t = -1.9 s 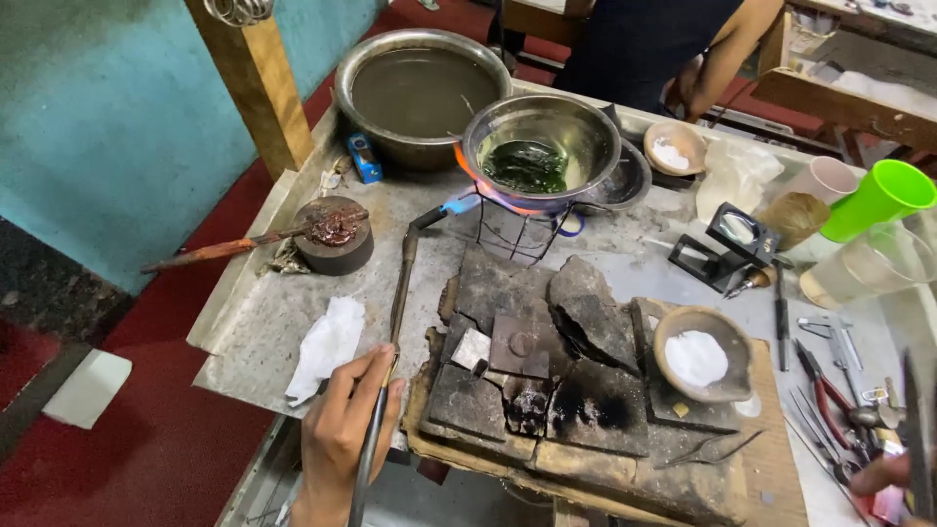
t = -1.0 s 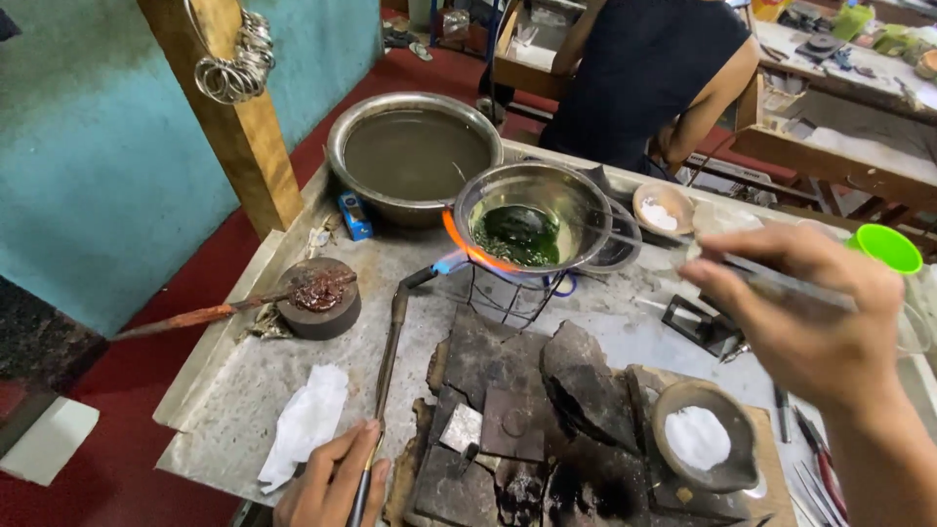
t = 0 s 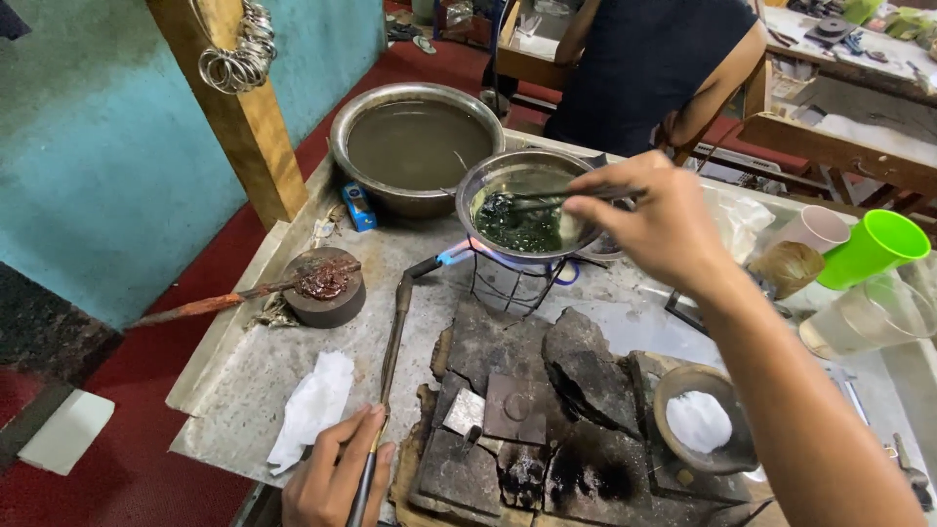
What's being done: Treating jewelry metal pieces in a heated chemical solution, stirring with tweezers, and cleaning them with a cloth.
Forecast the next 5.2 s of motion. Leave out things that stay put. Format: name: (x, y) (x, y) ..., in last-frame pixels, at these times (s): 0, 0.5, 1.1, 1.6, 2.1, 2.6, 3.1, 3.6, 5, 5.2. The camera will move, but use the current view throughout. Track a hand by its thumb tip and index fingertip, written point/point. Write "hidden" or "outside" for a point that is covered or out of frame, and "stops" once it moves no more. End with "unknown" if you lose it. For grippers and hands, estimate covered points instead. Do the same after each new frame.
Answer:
long metal tweezers: (574, 196) (801, 213) (632, 212) (567, 201) (683, 197) (569, 215) (728, 244) (849, 461) (786, 473) (786, 473)
clear plastic cup: (864, 318) (864, 318) (864, 318) (864, 318) (864, 318) (864, 318) (864, 318) (864, 318) (883, 279) (826, 251)
left hand: (389, 445)/(382, 408) (407, 445)/(394, 402) (415, 440)/(398, 397) (412, 437)/(397, 395) (409, 441)/(396, 397) (408, 439)/(393, 395) (405, 442)/(391, 395) (405, 443)/(396, 398) (400, 443)/(386, 400) (400, 440)/(383, 401)
right hand: (573, 208)/(573, 189) (880, 257)/(879, 226) (630, 220)/(639, 197) (567, 213)/(571, 191) (658, 204)/(677, 186) (570, 224)/(579, 210) (707, 255)/(725, 244) (842, 502)/(848, 468) (829, 290)/(931, 258) (770, 281)/(875, 211)

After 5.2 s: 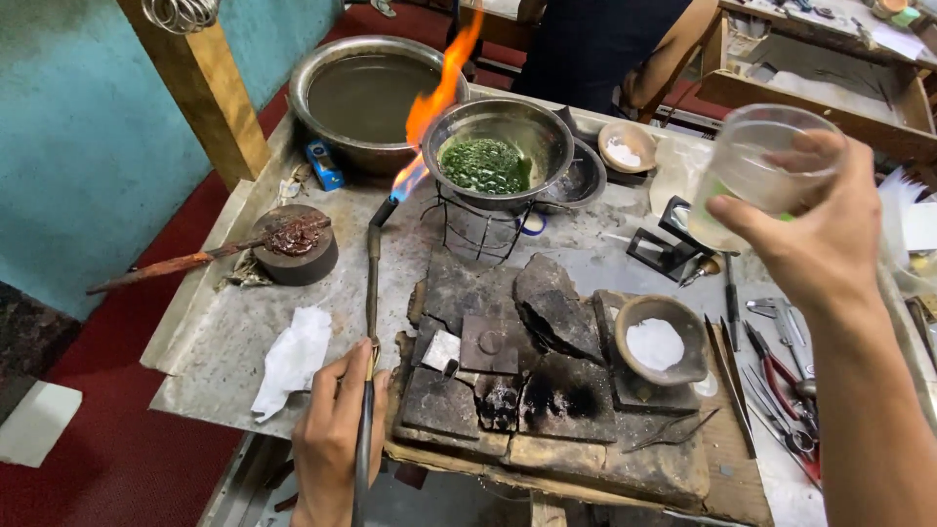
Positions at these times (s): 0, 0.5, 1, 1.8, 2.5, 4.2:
clear plastic cup: (761, 176) (643, 90) (604, 103) (631, 113) (868, 245) (807, 251)
right hand: (714, 206)/(802, 136) (610, 150)/(682, 58) (597, 158)/(639, 65) (601, 149)/(647, 76) (830, 243)/(905, 232) (926, 396)/(916, 397)

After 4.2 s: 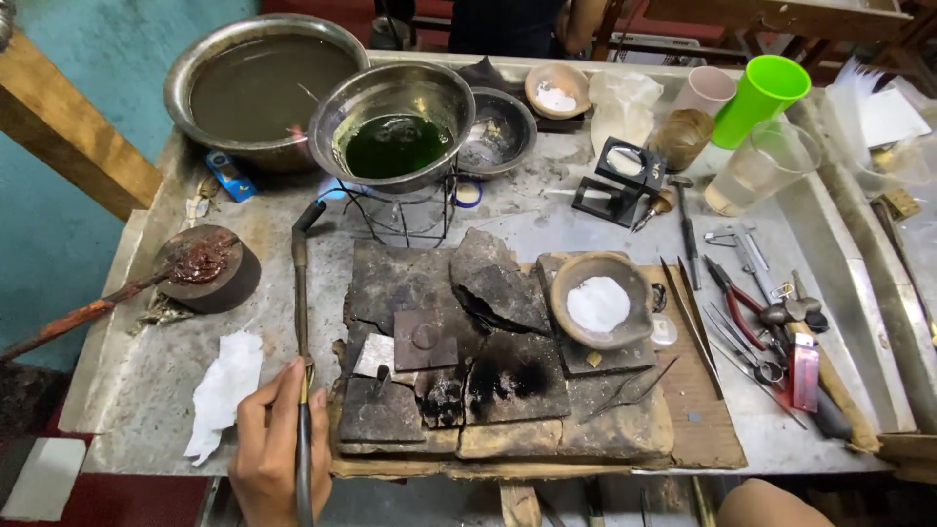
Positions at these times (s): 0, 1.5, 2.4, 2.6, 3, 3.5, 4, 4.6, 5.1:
gas blowtorch: (303, 334) (299, 339) (294, 339) (295, 339) (294, 338) (287, 346) stops
long metal tweezers: (693, 324) (693, 324) hidden hidden hidden (772, 328) (751, 364) stops
right hand: (898, 297)/(889, 299) (805, 459)/(795, 447) unknown

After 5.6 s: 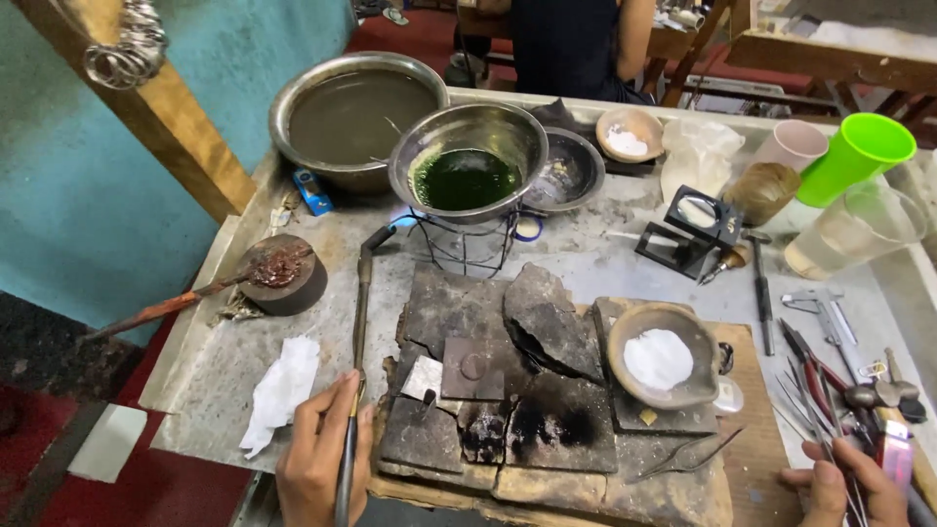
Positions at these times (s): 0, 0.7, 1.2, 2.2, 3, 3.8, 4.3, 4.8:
long metal tweezers: (834, 444) (827, 433) (827, 438) (827, 432) (829, 434) (851, 443) (720, 333) (529, 173)
right hand: (825, 456)/(843, 440) (827, 461)/(845, 440) (833, 457)/(847, 441) (832, 451)/(847, 438) (830, 453)/(845, 440) (858, 463)/(896, 439) unknown

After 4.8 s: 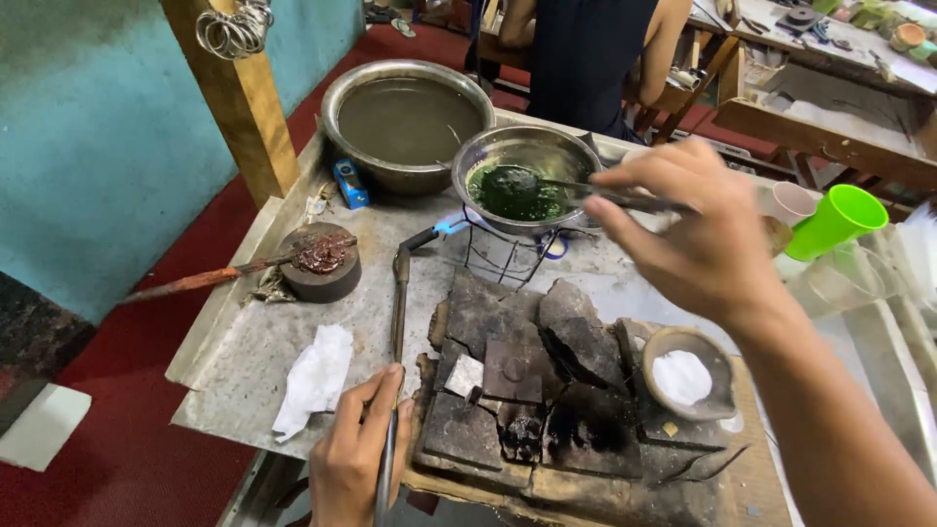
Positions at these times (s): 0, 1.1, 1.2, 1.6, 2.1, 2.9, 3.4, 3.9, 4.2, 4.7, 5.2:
long metal tweezers: (615, 195) (594, 190) (554, 190) (529, 181) (564, 168) (633, 188) outside (851, 483) stops
right hand: (589, 210)/(599, 190) (574, 209)/(576, 181) (550, 211)/(551, 188) (528, 194)/(530, 180) (571, 156)/(574, 159) (633, 175)/(641, 164) (895, 496)/(910, 450) (841, 497)/(847, 477) stops

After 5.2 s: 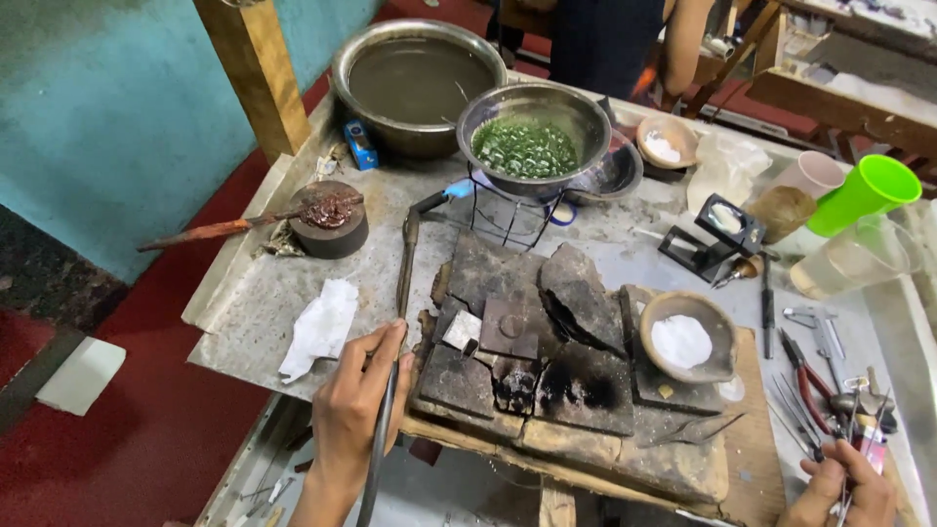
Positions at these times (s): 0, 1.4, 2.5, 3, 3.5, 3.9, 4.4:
long metal tweezers: (846, 451) (808, 441) (827, 446) (894, 392) (598, 142) (545, 146) (569, 128)
right hand: (836, 460)/(842, 446) (796, 455)/(804, 432) (799, 452)/(827, 432) (877, 373)/(857, 349) (586, 152)/(590, 136) (549, 159)/(548, 136) (573, 135)/(574, 117)

